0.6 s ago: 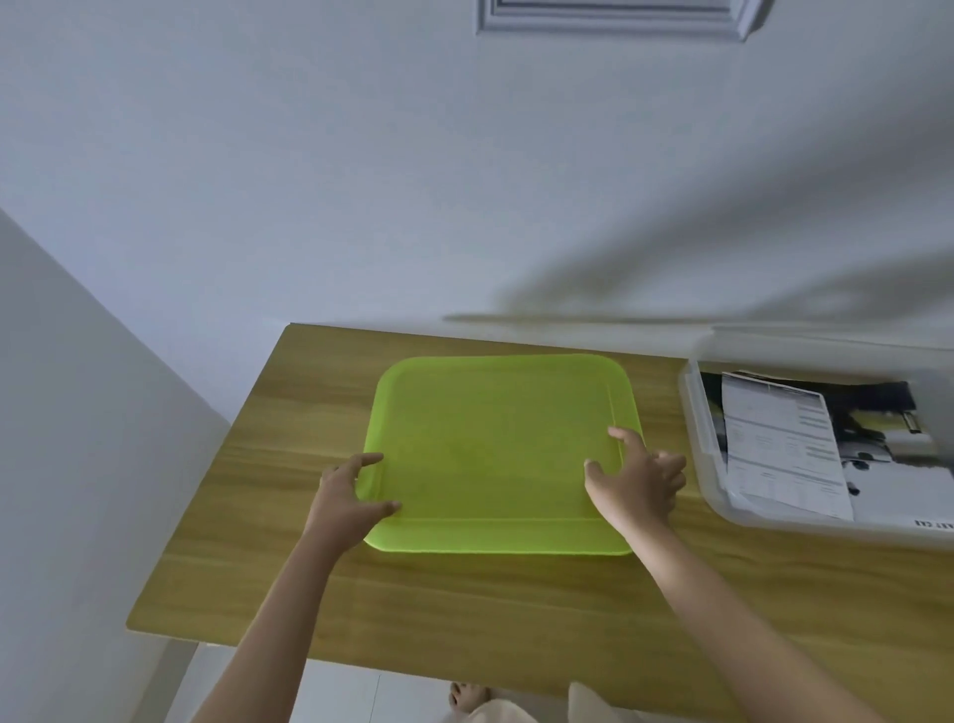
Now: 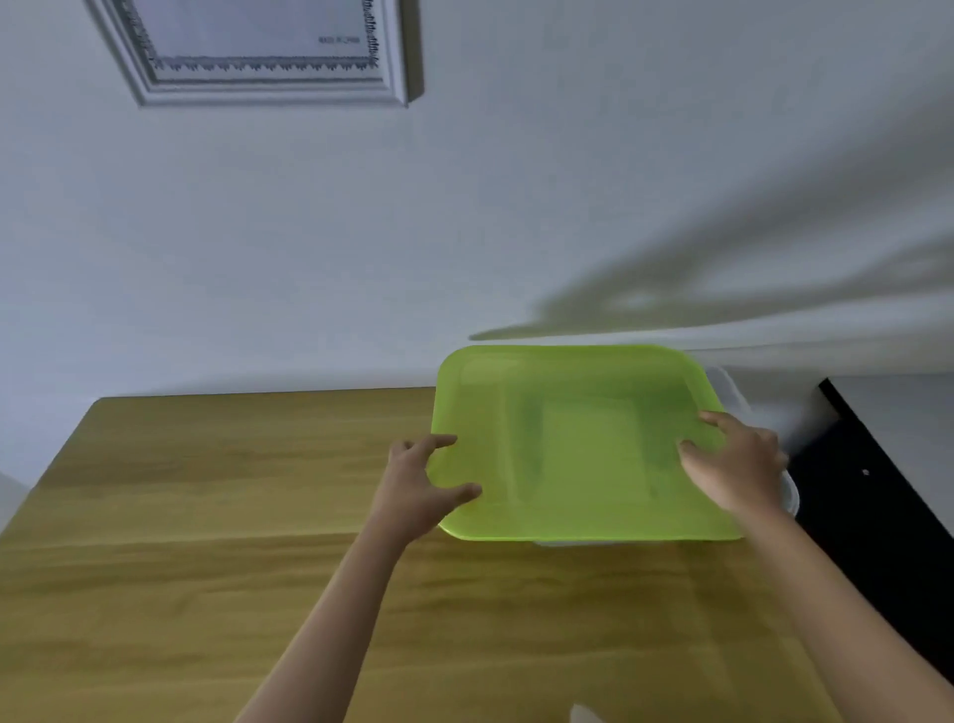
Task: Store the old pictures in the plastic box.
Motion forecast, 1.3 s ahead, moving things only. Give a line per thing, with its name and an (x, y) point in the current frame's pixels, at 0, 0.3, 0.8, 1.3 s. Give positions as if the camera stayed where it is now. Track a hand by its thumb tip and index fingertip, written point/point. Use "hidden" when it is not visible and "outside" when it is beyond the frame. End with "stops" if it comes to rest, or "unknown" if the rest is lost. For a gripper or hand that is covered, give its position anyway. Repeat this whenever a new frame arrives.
green plastic box lid: (584, 441) (643, 435) (638, 437) (637, 442)
left hand: (479, 490)/(455, 435) (561, 481)/(530, 435) (555, 487)/(526, 440) (554, 489)/(525, 442)
right hand: (686, 444)/(700, 415) (739, 430)/(748, 406) (727, 443)/(739, 419) (725, 441)/(736, 417)

